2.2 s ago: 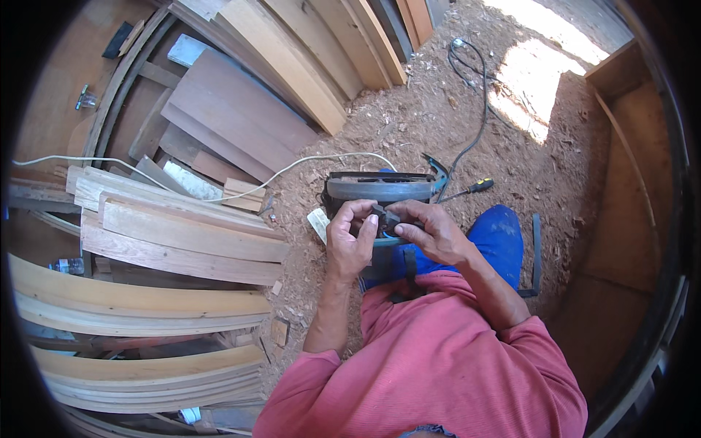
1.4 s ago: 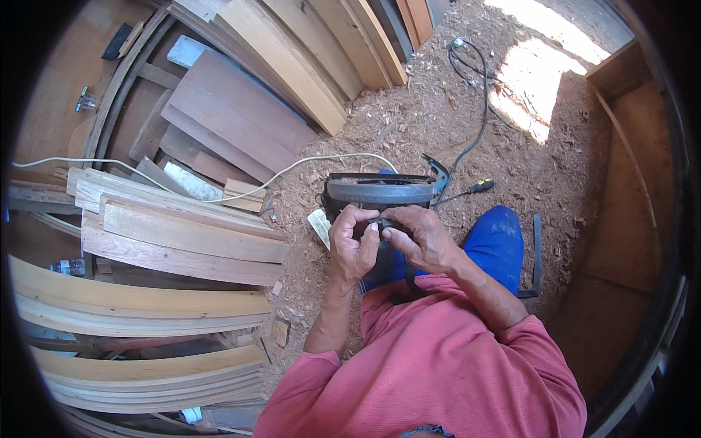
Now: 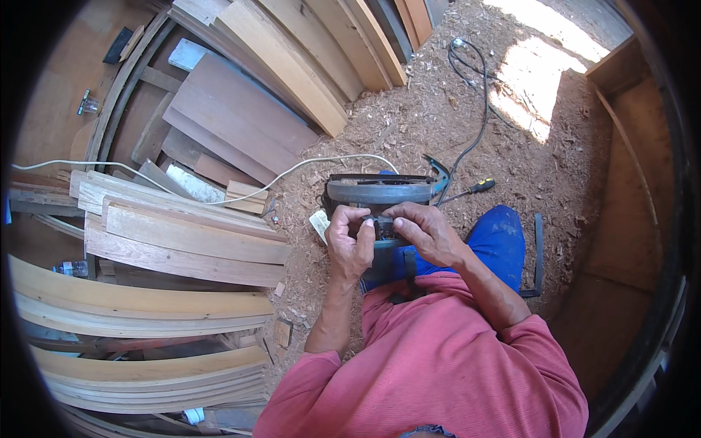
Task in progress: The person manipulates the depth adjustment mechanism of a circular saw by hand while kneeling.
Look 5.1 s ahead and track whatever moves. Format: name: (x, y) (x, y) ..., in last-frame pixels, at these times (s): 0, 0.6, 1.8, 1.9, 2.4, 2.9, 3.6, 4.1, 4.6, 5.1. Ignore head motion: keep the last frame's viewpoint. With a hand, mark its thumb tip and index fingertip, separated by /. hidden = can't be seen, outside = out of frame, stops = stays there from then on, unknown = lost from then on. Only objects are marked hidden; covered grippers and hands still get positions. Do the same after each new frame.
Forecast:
left hand: (367, 220)/(364, 214) (370, 221)/(366, 214) (376, 228)/(373, 230) (376, 229)/(372, 231) (373, 228)/(370, 227) (373, 229)/(370, 225) (375, 227)/(373, 222) stops
right hand: (396, 222)/(386, 217) (389, 229)/(382, 221) (395, 239)/(389, 223) (396, 239)/(389, 223) (391, 238)/(384, 218) (392, 233)/(382, 217) (383, 238)/(382, 216) (384, 237)/(384, 218) (384, 237)/(384, 218) (389, 241)/(384, 214)

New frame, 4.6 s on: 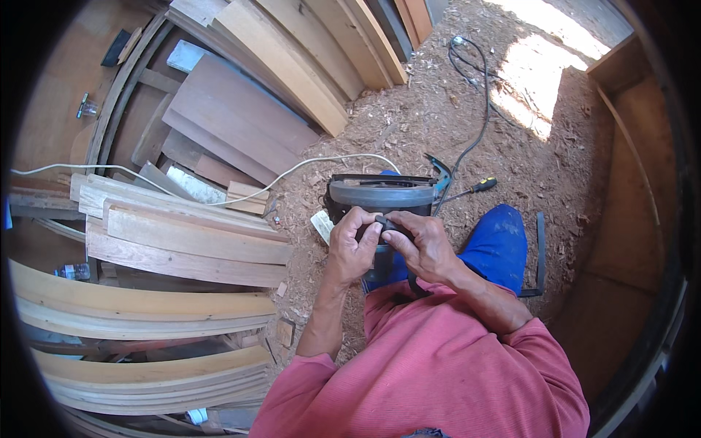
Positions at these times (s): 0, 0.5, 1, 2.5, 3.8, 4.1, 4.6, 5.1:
left hand: (377, 226)/(375, 221) (377, 224)/(376, 220) (379, 226)/(379, 220) (368, 225)/(368, 222) (368, 226)/(368, 220) (376, 232)/(373, 202) (382, 240)/(379, 217) (348, 229)/(353, 209)
right hand: (386, 238)/(386, 219) (391, 242)/(386, 216) (388, 241)/(385, 219) (383, 249)/(372, 209) (385, 251)/(378, 212) (387, 245)/(386, 219) (388, 246)/(388, 229) (386, 249)/(385, 226)

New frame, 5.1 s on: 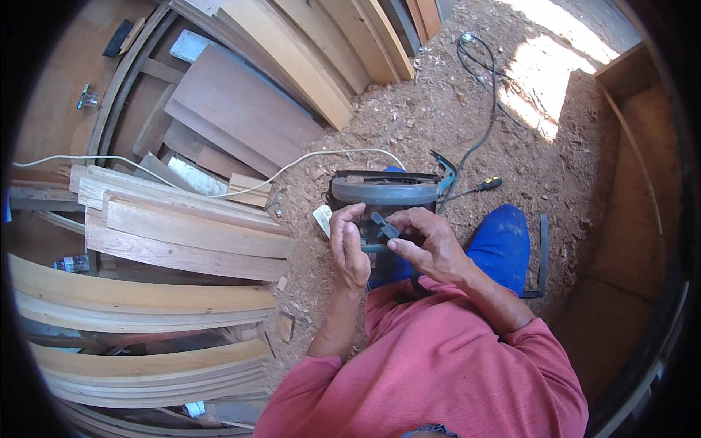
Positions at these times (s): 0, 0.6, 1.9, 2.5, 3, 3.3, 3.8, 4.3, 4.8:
circular saw: (384, 199) (389, 234) (388, 229) (386, 229) (387, 216) (386, 202) (390, 207) (385, 210) (391, 244)
small black trigger switch: (386, 227) (392, 279) (382, 271) (381, 272) (382, 255) hidden hidden hidden hidden
left hand: (353, 226)/(358, 205) (371, 285)/(346, 267) (371, 275)/(358, 259) (364, 279)/(357, 253) (378, 268)/(374, 239) (378, 273)/(372, 255) (353, 246)/(355, 226) (378, 246)/(359, 221) (375, 260)/(359, 225)
right hand: (392, 247)/(390, 223) (397, 301)/(401, 274) (397, 285)/(386, 264) (397, 279)/(384, 260) (393, 258)/(394, 248) (388, 241)/(391, 230) (376, 246)/(368, 227) (383, 248)/(384, 239) (373, 243)/(373, 234)

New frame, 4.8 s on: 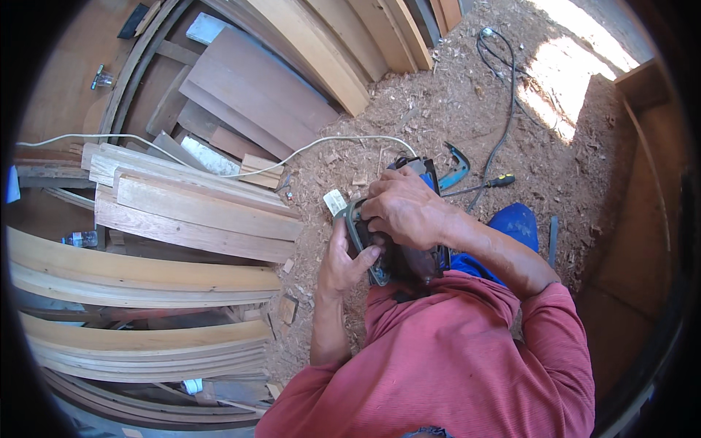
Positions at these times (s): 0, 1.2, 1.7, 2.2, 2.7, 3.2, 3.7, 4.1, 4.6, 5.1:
circular saw: (396, 232) (413, 208) (381, 211) (374, 211) (381, 217) (381, 216) (382, 219) (391, 239) (399, 242) (394, 238)
left hand: (379, 247)/(366, 211) (444, 237)/(421, 207) (384, 246)/(370, 211) (375, 248)/(361, 217) (367, 254)/(347, 223) (366, 252)/(346, 221) (366, 250)/(353, 226) (358, 241)/(349, 212) (360, 240)/(363, 218) (357, 221)/(350, 215)
right hand: (378, 230)/(379, 221) (445, 224)/(432, 196) (387, 237)/(380, 208) (385, 243)/(375, 212) (377, 247)/(371, 225) (375, 244)/(371, 224) (371, 238)/(370, 221) (369, 226)/(371, 212) (374, 230)/(351, 210) (368, 211)/(347, 197)

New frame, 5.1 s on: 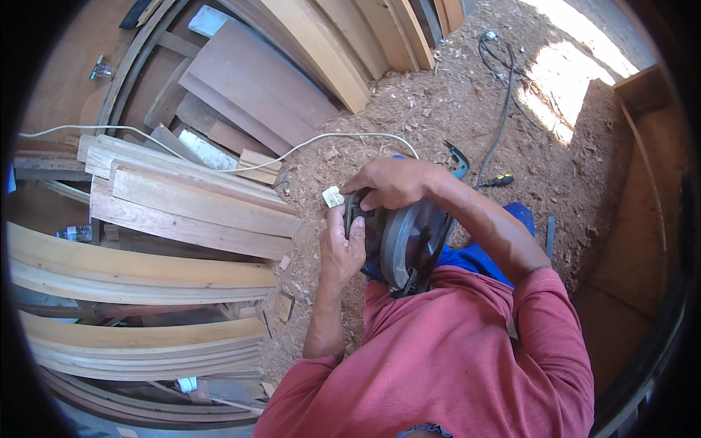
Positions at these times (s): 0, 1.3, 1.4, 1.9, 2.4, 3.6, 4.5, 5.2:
circular saw: (396, 234) (387, 231) (385, 231) (386, 214) (381, 210) (377, 211) (372, 226) (377, 218)
teal saw handle cover: (460, 162) (460, 162) (460, 162) (460, 162) (460, 162) (460, 162) (449, 171) (461, 160)
left hand: (360, 216)/(352, 211) (345, 213)/(343, 199) (345, 213)/(344, 200) (341, 213)/(337, 205) (336, 208)/(331, 206) (333, 216)/(325, 205) (325, 237)/(321, 222) (335, 231)/(325, 210)
right hand: (371, 207)/(349, 193) (388, 188)/(380, 173) (394, 185)/(387, 165) (439, 211)/(438, 204) (451, 210)/(450, 204) (546, 162)/(547, 156) (445, 181)/(447, 187) (467, 164)/(467, 165)

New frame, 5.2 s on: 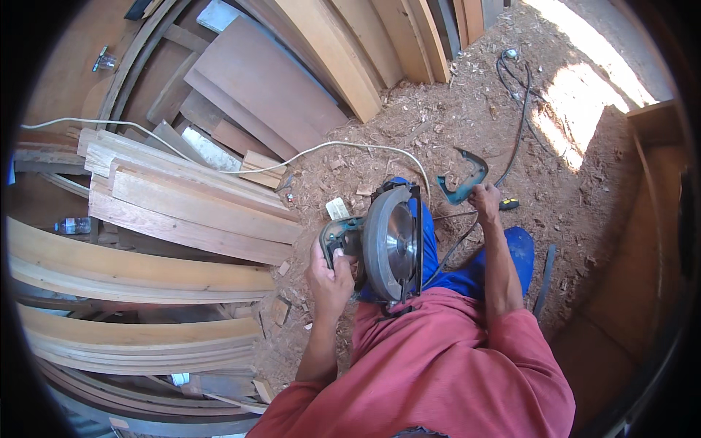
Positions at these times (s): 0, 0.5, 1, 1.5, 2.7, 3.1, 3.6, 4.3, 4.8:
circular saw: (381, 243) (403, 231) (399, 235) (393, 234) (399, 222) (384, 234) (398, 239) (401, 230) (400, 231)
teal saw handle cover: (469, 182) (527, 219) (470, 299) (410, 267) (364, 234) (389, 251) (405, 264) (387, 248) (387, 247)
left hand: (338, 253)/(329, 231) (369, 222)/(358, 199) (363, 219)/(362, 198) (369, 223)/(362, 197) (368, 234)/(348, 195) (374, 233)/(353, 199) (397, 246)/(376, 207) (386, 241)/(368, 203) (386, 238)/(371, 204)
right hand: (474, 185)/(474, 186) (543, 209)/(527, 185) (506, 286)/(466, 240) (410, 279)/(409, 258) (363, 257)/(373, 201) (385, 268)/(398, 214) (408, 277)/(426, 230) (394, 263)/(405, 219) (395, 261)/(404, 204)

